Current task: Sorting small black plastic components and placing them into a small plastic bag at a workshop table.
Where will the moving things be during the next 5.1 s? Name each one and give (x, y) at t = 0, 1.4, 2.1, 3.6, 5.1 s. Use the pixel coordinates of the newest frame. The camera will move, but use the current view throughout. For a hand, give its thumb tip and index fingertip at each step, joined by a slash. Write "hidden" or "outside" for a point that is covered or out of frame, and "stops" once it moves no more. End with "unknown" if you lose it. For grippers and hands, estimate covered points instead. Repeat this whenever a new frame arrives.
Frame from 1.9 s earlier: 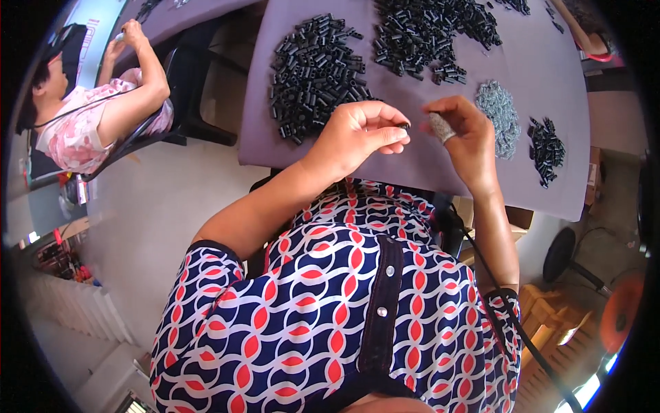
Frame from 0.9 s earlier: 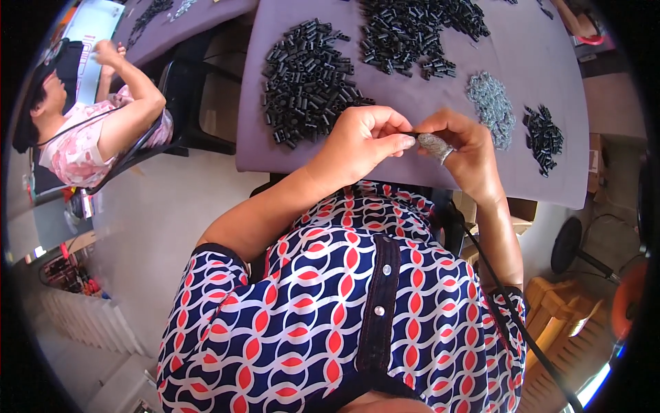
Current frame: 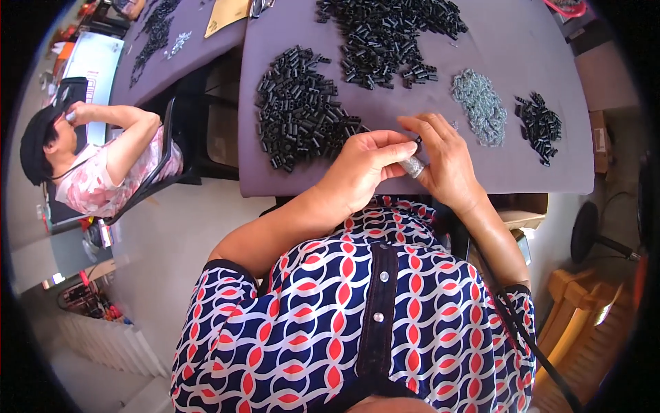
small black plastic cap: hidden hidden (404, 100) (412, 136) (406, 159)
left hand: (406, 142)/(415, 144) (404, 98)/(407, 82) (395, 105)/(399, 94) (406, 127)/(408, 127) (395, 158)/(403, 158)
right hand: (405, 156)/(407, 116) (504, 128)/(512, 108) (456, 151)/(448, 124) (427, 150)/(428, 136) (414, 162)/(410, 144)

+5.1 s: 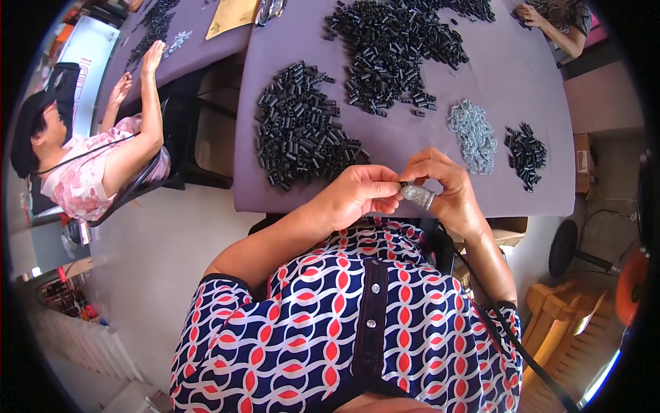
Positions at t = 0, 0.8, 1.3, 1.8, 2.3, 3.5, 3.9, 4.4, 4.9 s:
small black plastic cap: (402, 185) (389, 189) (391, 194) (405, 205) (383, 167) (393, 171) (394, 186) (406, 175) (409, 179)
small black plastic tube: hidden hidden hidden hidden hidden (405, 172) (401, 185) (410, 171) (412, 182)
left hand: (392, 184)/(399, 184) (381, 188)/(388, 190) (384, 194)/(393, 193) (399, 205)/(404, 201) (379, 175)/(379, 165) (393, 178)/(394, 172) (391, 192)/(394, 184) (397, 177)/(401, 175) (401, 182)/(411, 182)
right hand: (410, 189)/(409, 172) (441, 145)/(429, 122) (393, 155)/(371, 135) (418, 132)/(407, 113) (432, 154)/(423, 136) (419, 184)/(414, 167) (418, 196)/(409, 182) (405, 193)/(405, 152) (402, 199)/(398, 162)

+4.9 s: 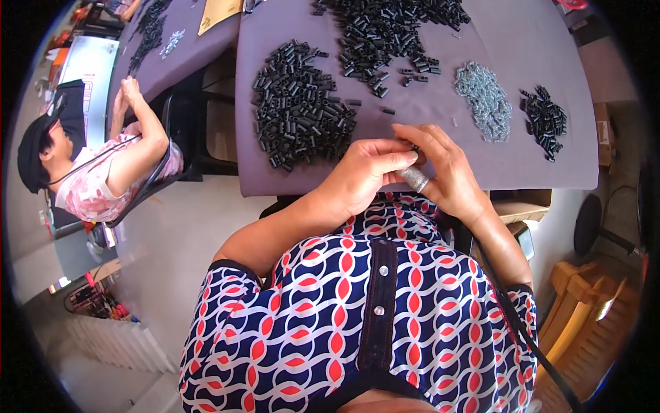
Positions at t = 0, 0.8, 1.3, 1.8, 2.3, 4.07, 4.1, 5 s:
small black plastic cap: (388, 110) (388, 110) (388, 110) (390, 112) (398, 130) (399, 146) (399, 146) (393, 145)
left hand: (407, 153)/(419, 153) (406, 166)/(421, 165) (382, 126)/(387, 104) (385, 115)/(387, 106) (393, 134)/(400, 128) (395, 154)/(400, 149) (394, 154)/(399, 149) (390, 153)/(394, 146)
right hand: (410, 172)/(400, 131) (403, 181)/(401, 146) (537, 124)/(544, 96) (457, 133)/(455, 119) (459, 123)/(459, 110) (401, 81)/(385, 67) (400, 82)/(386, 70) (413, 101)/(409, 88)

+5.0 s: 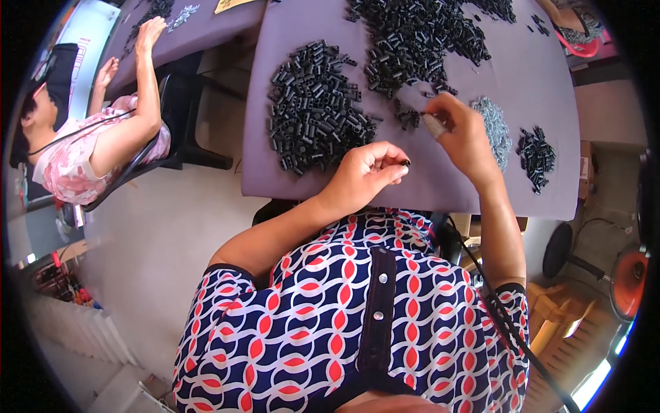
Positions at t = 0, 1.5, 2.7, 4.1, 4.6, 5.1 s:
small black plastic cap: (405, 163) (424, 177) (422, 176) hidden hidden hidden
small black plastic tube: (424, 114) (428, 175) (425, 174) hidden hidden hidden
left hand: (402, 170)/(406, 164) (418, 185)/(421, 186) (418, 178)/(421, 177) (396, 121)/(398, 111) (402, 137)/(405, 125) (402, 137)/(397, 124)
right hand: (430, 124)/(429, 112) (442, 190)/(434, 146) (412, 190)/(424, 163) (468, 149)/(472, 123) (445, 150)/(451, 118) (455, 150)/(467, 123)

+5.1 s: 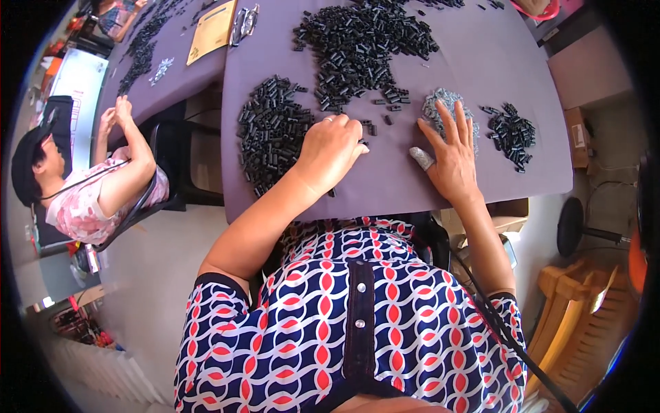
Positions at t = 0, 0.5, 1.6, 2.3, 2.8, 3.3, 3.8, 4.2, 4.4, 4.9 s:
small black plastic cap: hidden (362, 145) (380, 170) (381, 222) (361, 174) (373, 178) (378, 187) (377, 212) (386, 193) (389, 178)
small black plastic tube: hidden hidden (385, 153) (385, 153) (384, 163) (383, 173) (383, 188) (382, 211) (391, 188) (391, 174)
left hand: (362, 147)/(353, 137) (361, 152)/(351, 141) (374, 172)/(378, 161) (372, 213)/(378, 208) (360, 180)/(364, 176) (371, 185)/(373, 180) (373, 191)/(377, 185) (370, 203)/(379, 203) (377, 197)/(384, 195) (385, 183)/(388, 182)
right hand: (419, 148)/(424, 119) (427, 131)/(424, 116) (398, 180)/(395, 165) (389, 207)/(391, 201) (397, 165)/(393, 153) (386, 182)/(384, 168) (392, 192)/(390, 183) (409, 212)/(388, 203) (407, 207)/(390, 185) (384, 193)/(379, 155)

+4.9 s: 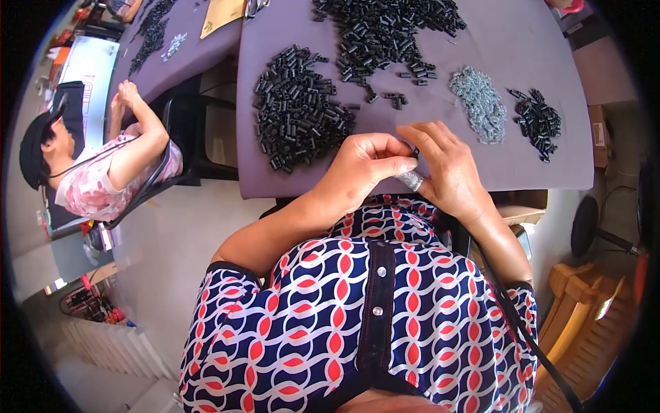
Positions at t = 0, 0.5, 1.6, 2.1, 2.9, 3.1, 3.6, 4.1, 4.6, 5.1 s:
small black plastic cap: hidden hidden hidden (409, 97) (408, 125) (405, 131) (411, 142) (405, 162) (385, 142) (378, 137)
left hand: (410, 160)/(413, 159) (407, 160)/(420, 164) (384, 109)/(388, 95) (399, 100)/(399, 92) (406, 132)/(413, 127) (399, 124)/(407, 120) (406, 140)/(411, 133) (401, 168)/(407, 168) (376, 140)/(385, 155) (368, 135)/(378, 151)
right hand: (408, 171)/(405, 131) (400, 178)/(404, 145) (464, 120)/(460, 102) (455, 102)/(457, 96) (426, 146)/(426, 137) (424, 148)/(425, 139) (420, 154)/(420, 146) (419, 173)/(411, 160) (415, 73)/(404, 64) (401, 74)/(395, 69)

